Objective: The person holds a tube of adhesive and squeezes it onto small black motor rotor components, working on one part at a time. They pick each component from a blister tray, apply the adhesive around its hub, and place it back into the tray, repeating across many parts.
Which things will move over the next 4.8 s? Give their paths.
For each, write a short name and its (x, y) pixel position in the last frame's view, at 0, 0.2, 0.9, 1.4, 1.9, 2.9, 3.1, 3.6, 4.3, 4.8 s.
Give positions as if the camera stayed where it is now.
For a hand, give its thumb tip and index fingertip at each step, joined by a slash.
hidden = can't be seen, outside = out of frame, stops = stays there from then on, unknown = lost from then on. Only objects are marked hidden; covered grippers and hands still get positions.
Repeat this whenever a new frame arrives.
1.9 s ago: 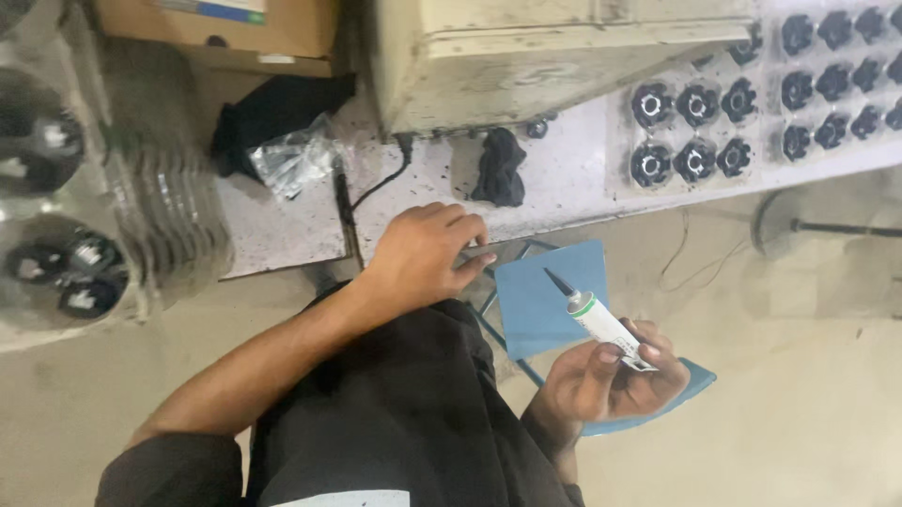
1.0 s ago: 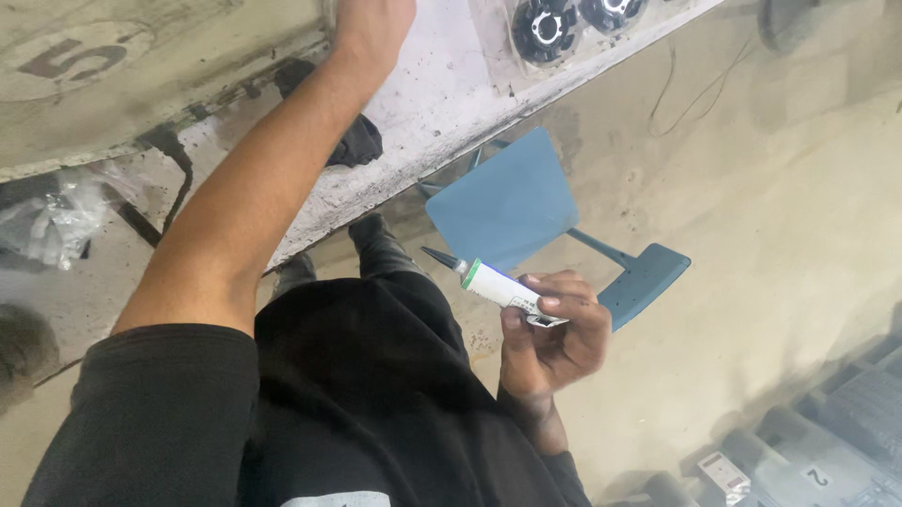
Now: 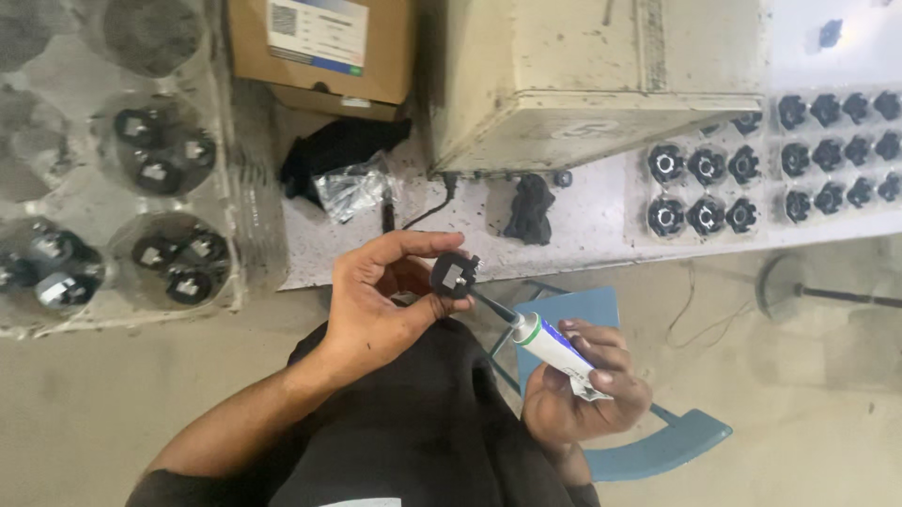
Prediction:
white and blue adhesive tube: (554, 349) (505, 344) (383, 345) (382, 341) (384, 330) (382, 319) (387, 313) (391, 312) (517, 327) (653, 346)
small black coil with metal core: (452, 275) (381, 281) (273, 295) (272, 289) (282, 281) (293, 291) (274, 286) outside hidden hidden
left hand: (457, 294)/(456, 243) (393, 294)/(384, 253) (298, 318)/(278, 262) (295, 314)/(280, 255) (303, 308)/(295, 249) (285, 308)/(309, 270) (272, 305)/(284, 257) (14, 169)/outside (352, 232)/(344, 203) (555, 237)/(566, 224)
right hand: (555, 368)/(603, 373) (505, 358)/(551, 372) (382, 354)/(417, 369) (382, 341)/(408, 363) (384, 338)/(419, 351) (380, 328)/(413, 344) (388, 327)/(426, 334) (395, 327)/(432, 329) (520, 343)/(555, 348) (652, 355)/(682, 365)

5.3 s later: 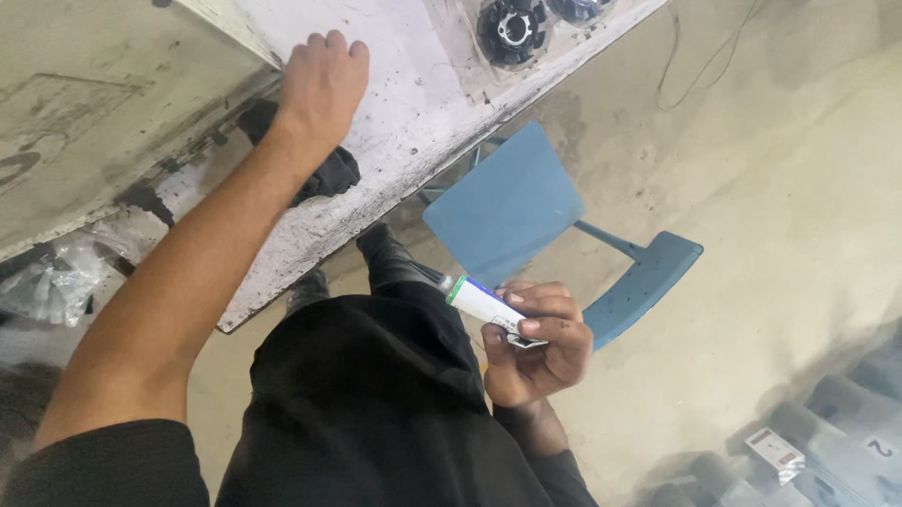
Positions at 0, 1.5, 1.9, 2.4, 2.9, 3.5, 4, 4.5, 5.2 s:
white and blue adhesive tube: (486, 307) outside outside outside outside outside outside outside outside
left hand: (346, 81)/(351, 60) outside outside outside outside outside outside outside outside
right hand: (495, 322)/(532, 325) outside outside outside outside outside outside outside outside

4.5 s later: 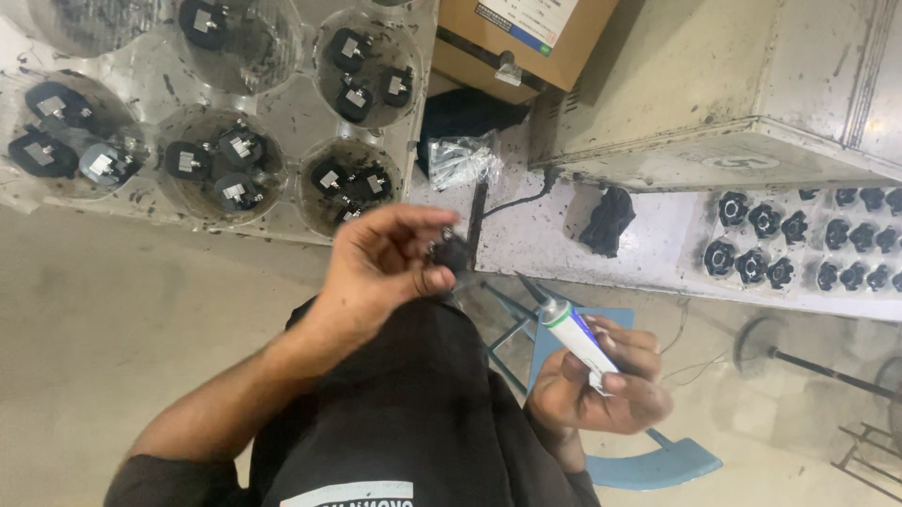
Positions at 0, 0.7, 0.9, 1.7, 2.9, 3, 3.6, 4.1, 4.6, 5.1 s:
white and blue adhesive tube: (578, 339) (561, 311) (563, 309) (676, 356) (736, 312) (744, 295) (785, 264) (756, 298) (758, 308) (753, 314)
small black coil with metal core: (451, 253) (242, 28) (256, 38) hidden hidden hidden hidden hidden hidden hidden
black multi-pole rotor with metal hub: (719, 258) (719, 258) (719, 258) (719, 258) (719, 258) (719, 258) (719, 258) (719, 258) (719, 258) (729, 288)
left hand: (446, 269)/(448, 215) (244, 54)/(238, 8) (257, 69)/(248, 12) (570, 296)/(582, 279) (640, 297)/(650, 277) (648, 302)/(657, 282) (708, 274)/(715, 260) (714, 259)/(726, 244) (707, 284)/(707, 267) (727, 311)/(712, 289)
right hand: (579, 349)/(616, 368) (560, 324)/(598, 336) (562, 321)/(600, 333) (675, 363)/(701, 383) (739, 321)/(762, 329) (748, 307)/(769, 313) (789, 274)/(805, 268) (766, 305)/(783, 298) (770, 314)/(777, 313) (760, 322)/(767, 319)

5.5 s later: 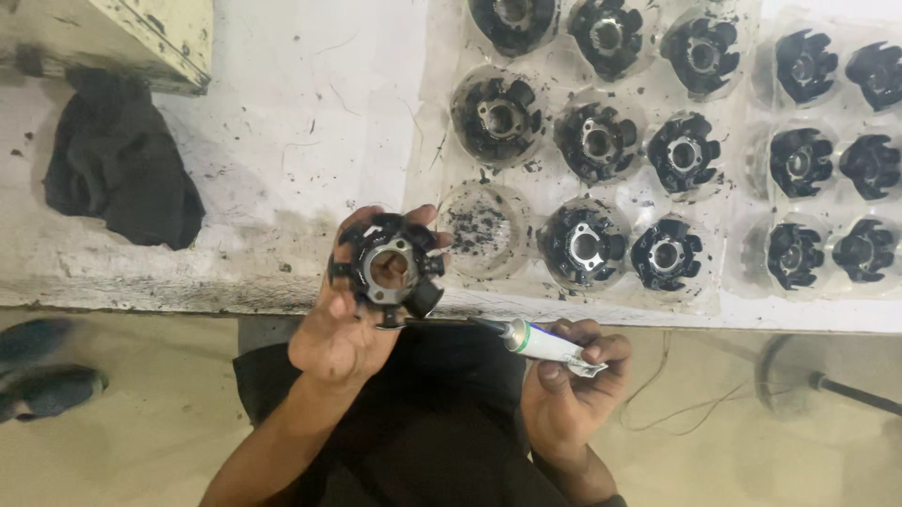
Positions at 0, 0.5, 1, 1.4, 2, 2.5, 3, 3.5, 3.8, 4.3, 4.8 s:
white and blue adhesive tube: (547, 345) (534, 355) (538, 346) (534, 347) (539, 352) (542, 355) (566, 363) (545, 359) (542, 360) (609, 366) (631, 359)
black multi-pole rotor with metal hub: (388, 269) (422, 283) (434, 259) (441, 258) (445, 256) (442, 264) (425, 272) (427, 279) (431, 277) (468, 213) (478, 224)
left hand: (349, 302)/(377, 218) (423, 297)/(452, 260) (440, 269)/(471, 231) (447, 269)/(478, 235) (442, 268)/(475, 233) (421, 258)/(462, 233) (375, 258)/(426, 219) (379, 256)/(436, 229) (381, 252)/(439, 228) (467, 190)/(477, 175) (529, 160)/(483, 133)
right hand: (550, 369)/(589, 364) (531, 367)/(581, 381) (536, 348)/(577, 375) (523, 359)/(557, 379) (526, 357)/(564, 381) (531, 356)/(570, 383) (559, 367)/(605, 396) (540, 354)/(586, 393) (534, 359)/(581, 392) (609, 382)/(656, 398) (639, 379)/(674, 387)

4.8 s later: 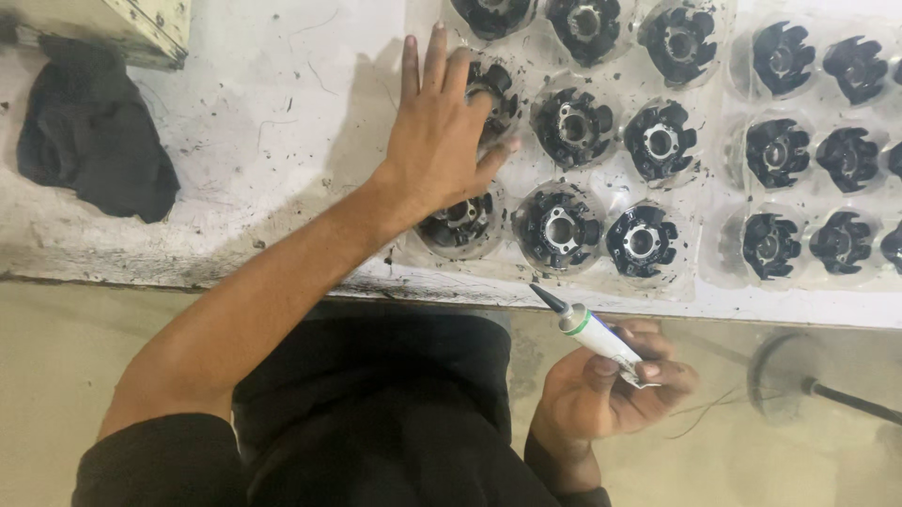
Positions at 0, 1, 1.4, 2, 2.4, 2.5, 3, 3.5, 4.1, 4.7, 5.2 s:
white and blue adhesive tube: (603, 341) (536, 368) (526, 361) (530, 356) (536, 348) (547, 350) (535, 348) (524, 343) (562, 346) (701, 385) (588, 330)
black multi-pole rotor with metal hub: (479, 106) (429, 264) (430, 268) (432, 258) (413, 256) (409, 257) (414, 265) (416, 260) (486, 103) (471, 103) (471, 103)
black multi-pole rotor with metal hub: (558, 230) (558, 230) (558, 230) (558, 230) (558, 230) (558, 230) (558, 230) (558, 230) (558, 230) (558, 230) (430, 251)
left hand: (509, 146)/(464, 119) (416, 286)/(453, 245) (427, 285)/(463, 248) (423, 261)/(460, 235) (372, 239)/(420, 206) (365, 240)/(416, 203) (370, 239)/(426, 213) (366, 228)/(426, 208) (486, 75)/(495, 62) (585, 292)/(559, 243) (410, 303)/(424, 189)
right hand: (609, 359)/(645, 369) (531, 370)/(577, 393) (514, 363)/(549, 391) (522, 349)/(556, 384) (528, 351)/(572, 381) (542, 353)/(587, 385) (528, 351)/(574, 380) (520, 350)/(566, 377) (563, 362)/(607, 381) (706, 409)/(742, 410) (582, 346)/(621, 341)

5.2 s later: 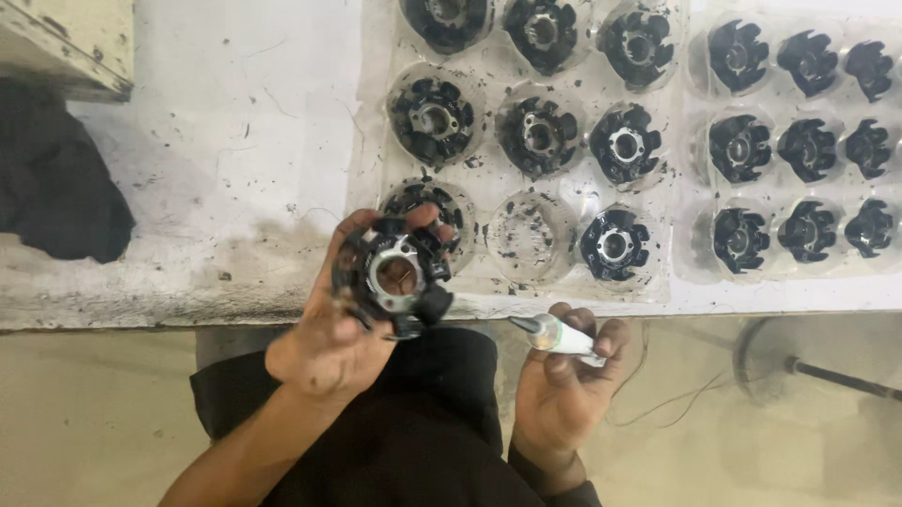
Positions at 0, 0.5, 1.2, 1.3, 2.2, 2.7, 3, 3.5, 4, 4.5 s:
white and blue adhesive tube: (567, 338) (513, 373) (499, 376) (500, 377) (524, 369) (517, 372) (517, 374) (587, 390) (631, 394) (648, 365)
black multi-pole rotor with metal hub: (395, 275) (374, 302) (391, 296) (392, 295) (394, 298) (405, 299) (407, 298) (453, 258) (530, 240) (530, 240)
black multi-pole rotor with metal hub: (538, 135) (538, 135) (538, 135) (538, 135) (538, 135) (538, 135) (538, 135) (538, 135) (545, 137) (506, 282)
left hand: (375, 332)/(385, 211) (360, 321)/(393, 275) (375, 298)/(414, 265) (372, 296)/(412, 269) (338, 285)/(385, 240) (351, 274)/(399, 244) (353, 274)/(403, 245) (412, 216)/(454, 201) (556, 175)/(536, 152) (502, 335)/(497, 258)
right hand: (561, 355)/(600, 346) (510, 375)/(556, 392) (483, 375)/(526, 404) (483, 378)/(526, 404) (516, 387)/(566, 404) (509, 376)/(551, 404) (508, 379)/(553, 405) (592, 393)/(629, 421) (632, 406)/(662, 428) (658, 382)/(682, 383)

